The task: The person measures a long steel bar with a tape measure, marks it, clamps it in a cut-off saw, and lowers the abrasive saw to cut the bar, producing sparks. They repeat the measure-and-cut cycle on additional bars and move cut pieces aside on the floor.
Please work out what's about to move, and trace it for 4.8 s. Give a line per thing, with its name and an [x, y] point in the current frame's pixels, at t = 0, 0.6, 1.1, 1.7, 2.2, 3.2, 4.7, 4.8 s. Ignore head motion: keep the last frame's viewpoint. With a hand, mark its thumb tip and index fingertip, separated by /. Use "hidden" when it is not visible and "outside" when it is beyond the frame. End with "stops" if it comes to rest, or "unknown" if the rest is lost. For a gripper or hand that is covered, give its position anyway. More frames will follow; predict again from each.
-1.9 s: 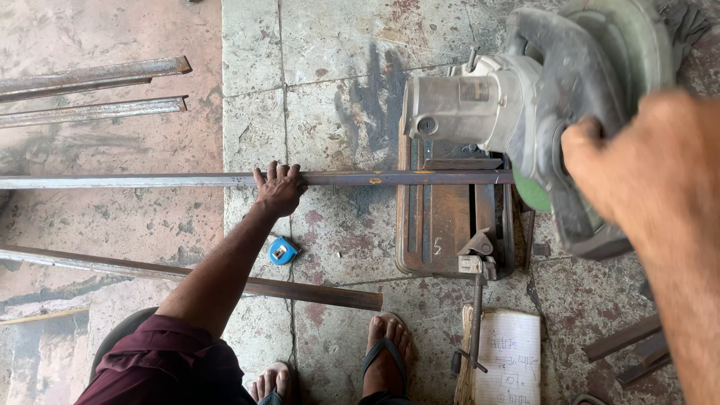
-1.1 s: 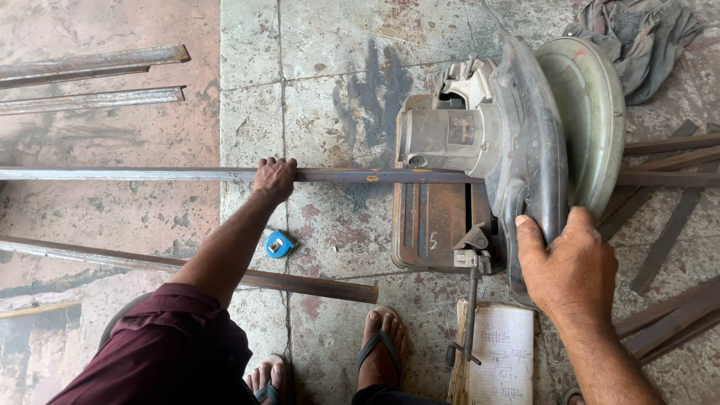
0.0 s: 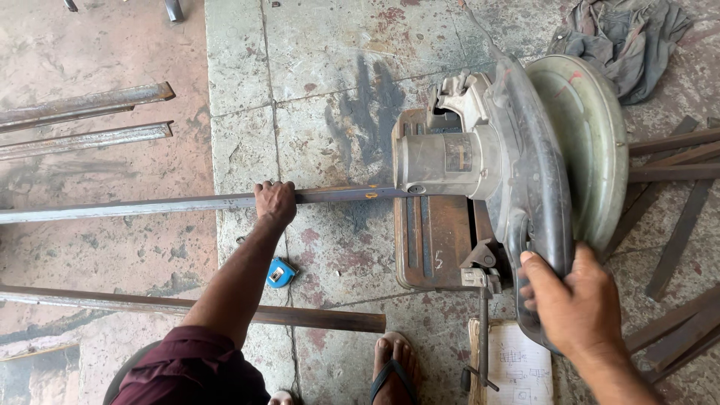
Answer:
abrasive cut-off saw: [509, 166] [519, 157] [516, 152] [510, 162] [507, 162] [501, 164] [497, 167] [496, 168]
right hand: [528, 257]/[537, 261] [553, 247]/[554, 249] [547, 238]/[550, 249] [530, 256]/[531, 268] [525, 257]/[528, 269] [515, 269]/[511, 266] stops

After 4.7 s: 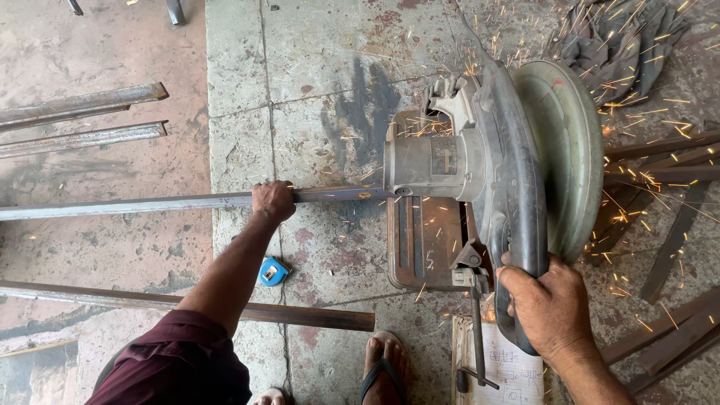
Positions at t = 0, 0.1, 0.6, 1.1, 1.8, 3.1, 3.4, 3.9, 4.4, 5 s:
abrasive cut-off saw: [492, 169] [491, 169] [489, 169] [488, 168] [484, 169] [483, 171] [483, 169] [484, 168] [479, 171] [479, 177]
right hand: [504, 272]/[504, 265] [504, 272]/[503, 266] [501, 272]/[501, 265] [500, 274]/[501, 265] [496, 274]/[498, 265] [494, 275]/[498, 267] [494, 272]/[496, 264] [495, 271]/[497, 264] [490, 274]/[492, 267] [490, 284]/[493, 273]

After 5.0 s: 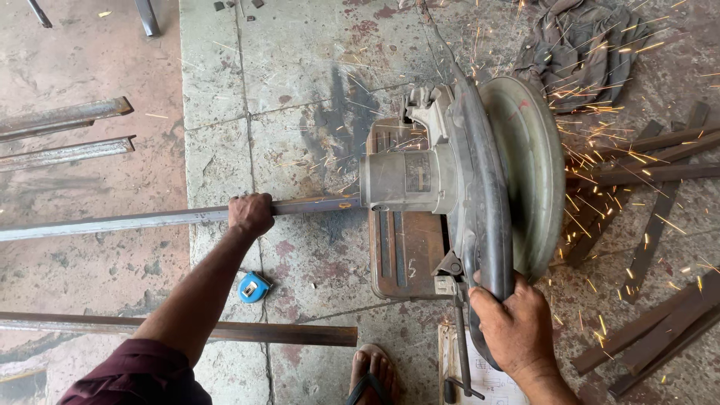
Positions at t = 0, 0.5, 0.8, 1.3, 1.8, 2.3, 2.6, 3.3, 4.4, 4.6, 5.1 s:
long steel angle bar: [292, 207] [292, 215] [292, 217] [290, 219] [280, 217] [277, 220] [281, 224] [341, 273] [347, 226] stops
abrasive cut-off saw: [461, 182] [475, 195] [482, 202] [489, 203] [513, 109] [506, 64] stops
blue tape measure: [253, 288] [253, 288] [253, 288] [253, 288] [253, 288] [253, 288] [253, 288] [253, 288] [253, 288] [258, 292] [275, 261]
small white chalk piece: [313, 286] [313, 286] [313, 286] [313, 286] [313, 286] [313, 286] [313, 286] [313, 286] [313, 286] [308, 292] [332, 275]
left hand: [271, 209]/[268, 215] [273, 220]/[270, 223] [276, 223]/[272, 227] [278, 225]/[275, 230] [272, 223]/[270, 225] [271, 225]/[269, 229] [271, 232]/[268, 237] [195, 294]/[214, 265] [320, 245]/[319, 217] [269, 303]/[274, 278] [282, 273]/[301, 257]
right hand: [475, 290]/[477, 279] [488, 312]/[495, 301] [498, 326]/[505, 314] [507, 330]/[513, 312] [557, 80]/[597, 36] [406, 99]/[386, 23] [339, 236]/[324, 204] [537, 266]/[528, 254] [362, 295]/[359, 299] [334, 299]/[313, 296] [346, 281]/[342, 280]

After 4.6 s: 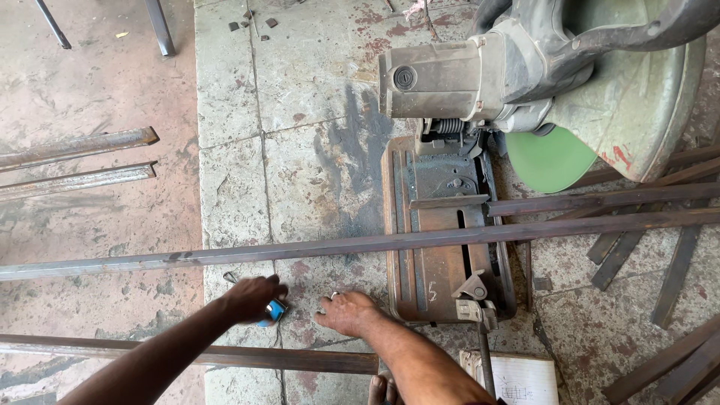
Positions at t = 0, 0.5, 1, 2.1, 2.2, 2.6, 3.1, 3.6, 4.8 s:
blue tape measure: [271, 312] [291, 283] [361, 282] [322, 260] [351, 264] [320, 268] [341, 266] [318, 259] [317, 253]
small white chalk piece: [322, 312] [348, 296] hidden hidden hidden hidden hidden hidden hidden
left hand: [279, 320]/[285, 294] [293, 290]/[312, 273] [375, 296]/[374, 274] [332, 259]/[325, 270] [354, 263]/[343, 278] [338, 274]/[331, 277] [345, 265]/[349, 272] [324, 263]/[324, 266] [325, 256]/[324, 258]
right hand: [345, 316]/[324, 313] [357, 298]/[354, 297] [381, 287]/[381, 295] [605, 266]/[590, 276] [528, 269]/[520, 274] [629, 254]/[619, 261] [578, 239]/[573, 247] [549, 236]/[545, 243] [538, 260]/[535, 245]

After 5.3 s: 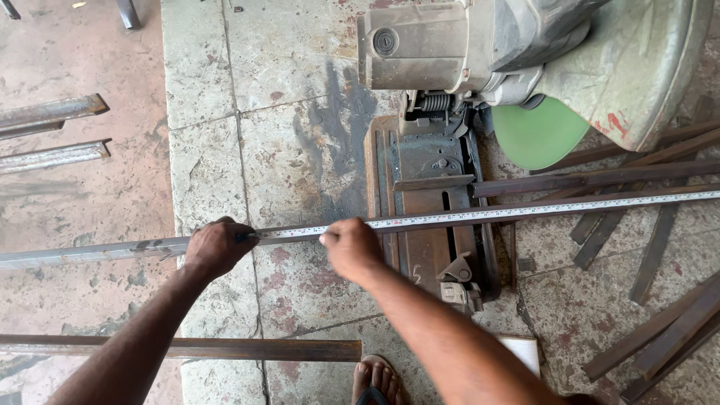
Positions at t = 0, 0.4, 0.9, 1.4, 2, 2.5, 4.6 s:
long steel angle bar: [371, 228] [371, 228] [371, 228] [371, 228] [371, 228] [371, 228] [348, 221]
blue tape measure: [242, 236] [241, 235] [240, 233] [241, 234] [275, 271] [269, 272] [246, 297]
small white chalk piece: [324, 239] [298, 236] [302, 231] [303, 244] [297, 227] hidden hidden
left hand: [255, 243]/[252, 239] [253, 240]/[247, 237] [255, 239]/[248, 235] [255, 240]/[248, 236] [285, 281]/[284, 281] [279, 284]/[281, 276] [318, 229]/[309, 222]
right hand: [323, 235]/[325, 244] [299, 236]/[299, 240] [297, 238]/[303, 236] [308, 252]/[303, 250] [306, 228]/[302, 229] [369, 211]/[370, 207] [486, 77]/[549, 68]

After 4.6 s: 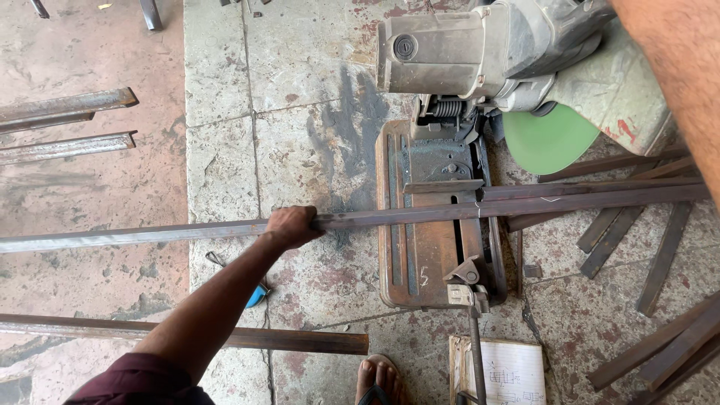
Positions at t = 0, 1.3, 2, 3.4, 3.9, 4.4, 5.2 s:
short steel angle piece: [596, 186] [617, 162] stops
small white chalk piece: hidden hidden hidden hidden [532, 260] [583, 212] hidden
left hand: [325, 231]/[316, 224] [315, 217]/[308, 218] [275, 248]/[265, 204] [263, 252]/[256, 217] stops
right hand: [501, 82]/[562, 75] [550, 162]/[570, 155] [358, 343]/[352, 311] [370, 359]/[374, 344] [532, 270]/[532, 263] [600, 204]/[597, 198] [550, 232]/[546, 226]

